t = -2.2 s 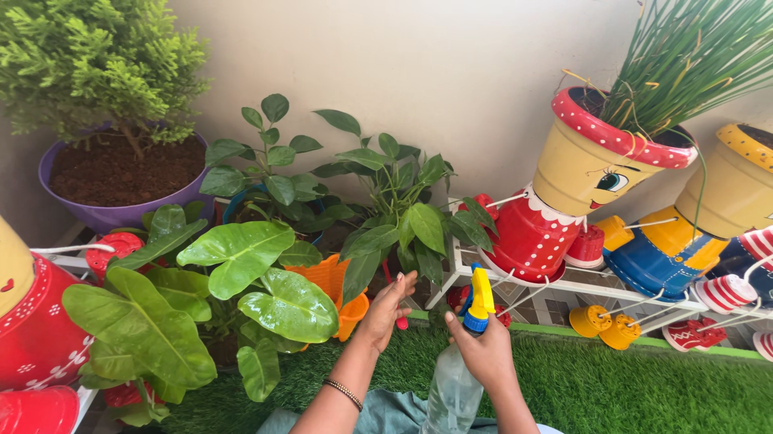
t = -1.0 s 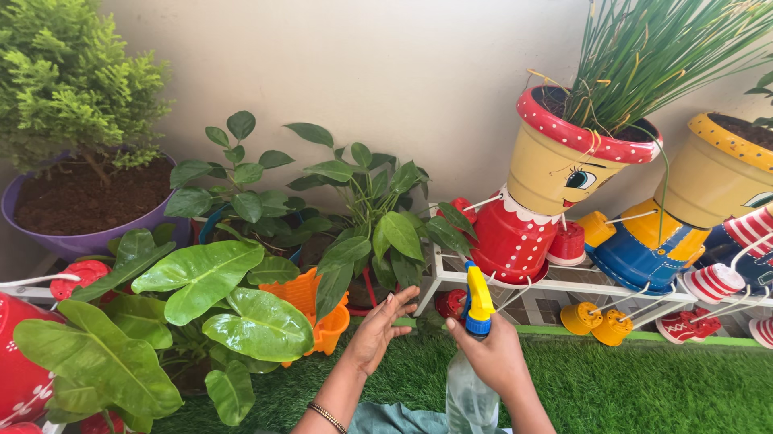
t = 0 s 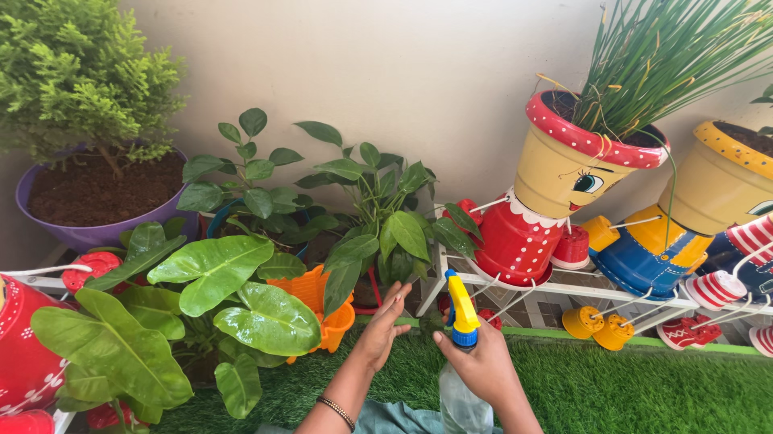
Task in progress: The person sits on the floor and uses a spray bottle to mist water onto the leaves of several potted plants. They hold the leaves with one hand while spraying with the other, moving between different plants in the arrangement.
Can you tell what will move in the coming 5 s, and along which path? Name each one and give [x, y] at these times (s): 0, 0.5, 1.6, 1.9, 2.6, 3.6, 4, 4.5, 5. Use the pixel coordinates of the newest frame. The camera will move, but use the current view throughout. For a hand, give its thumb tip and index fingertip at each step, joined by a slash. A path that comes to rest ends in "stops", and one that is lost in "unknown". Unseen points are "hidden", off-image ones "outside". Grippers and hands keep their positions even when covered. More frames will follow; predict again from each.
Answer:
clear spray bottle with yellow and blue trigger head: [465, 363] [463, 361] [455, 357] [462, 359] [471, 371] [460, 364] [457, 364] [448, 364] [441, 345]
left hand: [396, 297]/[409, 286] [389, 291]/[396, 277] [363, 277]/[380, 257] [362, 277]/[380, 256] [365, 278]/[375, 255] [364, 278]/[377, 257] [366, 278]/[379, 257] [366, 277]/[381, 263] [384, 278]/[390, 275]
right hand: [437, 337]/[450, 319] [434, 332]/[449, 316] [427, 327]/[440, 315] [434, 334]/[445, 320] [441, 347]/[447, 333] [430, 331]/[443, 326] [426, 335]/[437, 325] [416, 338]/[427, 323] [413, 314]/[424, 292]

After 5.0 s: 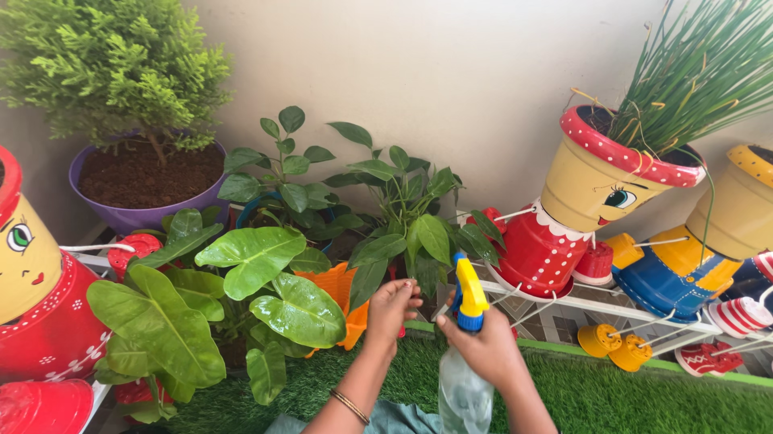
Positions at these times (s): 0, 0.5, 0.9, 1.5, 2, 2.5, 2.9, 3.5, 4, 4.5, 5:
clear spray bottle with yellow and blue trigger head: [466, 353] [448, 327] [442, 325] [433, 334] [427, 349] [430, 355] [433, 359] [457, 364] [530, 375] [612, 395] [687, 432]
left hand: [408, 283]/[414, 281] [377, 270]/[366, 256] [375, 271]/[369, 261] [376, 272]/[372, 262] [379, 274]/[375, 264] [381, 275]/[377, 265] [382, 277]/[379, 267] [388, 280]/[385, 271] [403, 298]/[394, 280] [567, 433]/[552, 352] outside/[652, 409]
right hand: [440, 320]/[451, 300] [422, 278]/[431, 266] [416, 277]/[428, 263] [405, 292]/[416, 278] [404, 312]/[416, 291] [406, 322]/[422, 298] [409, 327]/[424, 307] [432, 330]/[449, 307] [510, 341]/[527, 324] [590, 364]/[612, 343] [664, 407]/[690, 391]

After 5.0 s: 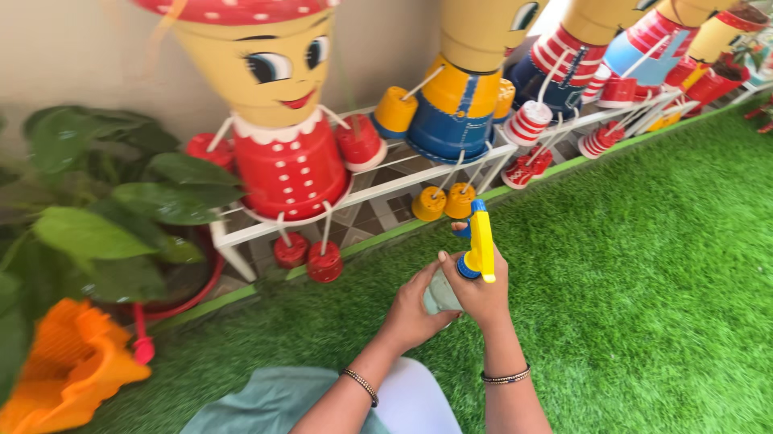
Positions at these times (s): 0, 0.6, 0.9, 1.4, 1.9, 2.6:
clear spray bottle with yellow and blue trigger head: [457, 275] [472, 267] [469, 268] [470, 273] [460, 283] [460, 283]
left hand: [460, 313]/[444, 257] [469, 302]/[457, 252] [467, 303]/[456, 253] [462, 309]/[445, 257] [260, 321]/[247, 318] [174, 327]/[165, 320]
right hand: [441, 257]/[458, 227] [457, 251]/[472, 227] [455, 255]/[469, 229] [458, 277]/[522, 242] [363, 403]/[368, 361] [192, 350]/[148, 313]

